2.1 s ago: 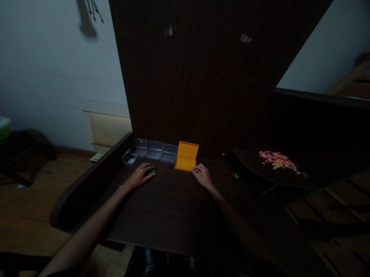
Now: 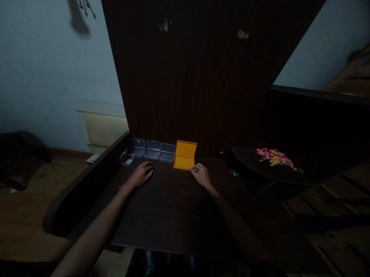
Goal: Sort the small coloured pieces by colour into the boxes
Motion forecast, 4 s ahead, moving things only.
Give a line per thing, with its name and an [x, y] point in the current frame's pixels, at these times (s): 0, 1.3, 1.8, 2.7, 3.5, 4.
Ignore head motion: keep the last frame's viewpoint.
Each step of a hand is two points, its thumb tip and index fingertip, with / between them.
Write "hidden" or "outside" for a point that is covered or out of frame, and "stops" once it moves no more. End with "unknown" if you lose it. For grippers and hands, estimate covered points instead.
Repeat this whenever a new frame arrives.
left hand: [154, 172]/[155, 170] [156, 173]/[156, 169] [157, 177]/[156, 167] [154, 175]/[152, 162] stops
right hand: [191, 169]/[191, 172] [190, 169]/[191, 171] [191, 170]/[191, 171] [191, 172]/[194, 163] [192, 171]/[192, 167] [192, 171]/[192, 168]

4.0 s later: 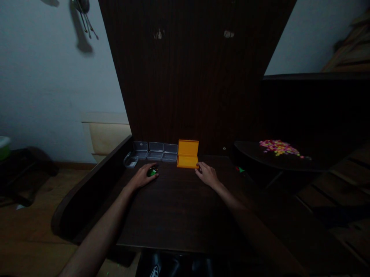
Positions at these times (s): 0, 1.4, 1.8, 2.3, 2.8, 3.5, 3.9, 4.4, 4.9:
left hand: [158, 174]/[156, 164] [177, 191]/[180, 178] [178, 196]/[181, 179] unknown
right hand: [196, 170]/[196, 166] [198, 185]/[197, 182] [194, 193]/[190, 180] stops

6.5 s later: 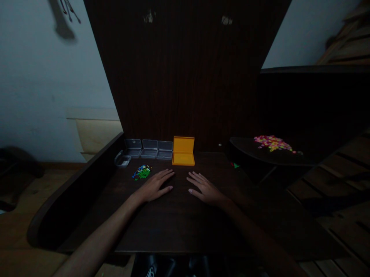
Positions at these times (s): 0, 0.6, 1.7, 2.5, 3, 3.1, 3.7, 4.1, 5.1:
pile of green, blue and white pieces: [142, 172] [144, 168] [151, 173] [168, 186] [181, 196] [183, 199] [186, 202] [180, 201] [180, 201]
left hand: [172, 188]/[175, 174] [151, 167]/[149, 158] [159, 175]/[157, 165] unknown

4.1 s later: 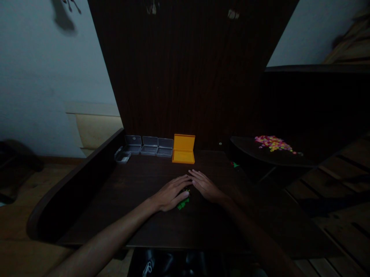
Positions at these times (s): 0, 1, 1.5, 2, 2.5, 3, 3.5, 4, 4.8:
yellow hinged box: [184, 150] [184, 150] [183, 149] [183, 150] [183, 154] [183, 157] [183, 160] stops
left hand: [188, 194]/[194, 183] [176, 167]/[178, 160] [175, 166]/[178, 162] [174, 167]/[178, 163] [173, 172]/[178, 169] [172, 177]/[177, 173] [172, 178]/[177, 175] [171, 178]/[177, 175] [169, 174]/[175, 167]
right hand: [192, 182]/[186, 176] [195, 155]/[194, 150] [192, 147]/[191, 149] [192, 147]/[191, 150] [192, 150]/[191, 153] [193, 153]/[191, 158] [194, 156]/[192, 160] [193, 156]/[191, 159] [198, 157]/[196, 159]

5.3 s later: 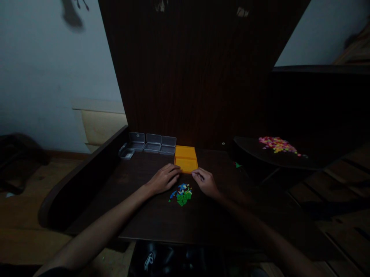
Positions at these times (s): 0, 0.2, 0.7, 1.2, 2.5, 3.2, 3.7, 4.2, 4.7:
left hand: [179, 177]/[183, 173] [188, 193]/[194, 186] [197, 214]/[204, 192] [196, 212]/[205, 191] [198, 217]/[208, 195] [180, 175]/[172, 185] [175, 177]/[167, 186] [177, 180]/[174, 183] [181, 203]/[184, 200]
right hand: [193, 173]/[192, 177] [199, 169]/[196, 173] [202, 167]/[198, 170] [201, 168]/[199, 171] [201, 169]/[198, 172] [200, 170]/[198, 174] [196, 174]/[195, 179] [194, 196]/[195, 195] [195, 203]/[195, 204]

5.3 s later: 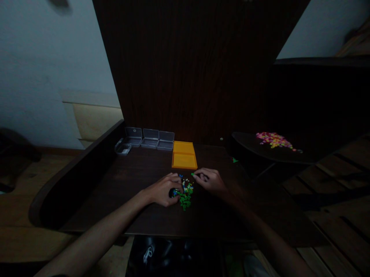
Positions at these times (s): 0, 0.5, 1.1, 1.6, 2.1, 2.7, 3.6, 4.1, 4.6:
small green piece: [193, 175] [187, 160] stops
small green piece: hidden hidden [179, 176] [183, 161] stops
small green piece: hidden hidden hidden hidden [193, 191] [195, 184] [191, 163] stops
left hand: [179, 198]/[183, 196] [179, 194]/[181, 197] [178, 177]/[180, 177] [181, 161]/[182, 160] [182, 159]/[182, 162] [179, 162]/[183, 161] [177, 200]/[181, 202] [178, 196]/[179, 200] unknown
right hand: [194, 176]/[193, 177] [187, 160]/[187, 161] [188, 164]/[187, 165] [192, 194]/[191, 192] [194, 193]/[192, 193] [196, 185]/[195, 185] [193, 163]/[192, 165] [193, 174]/[191, 176] [193, 194]/[190, 194]

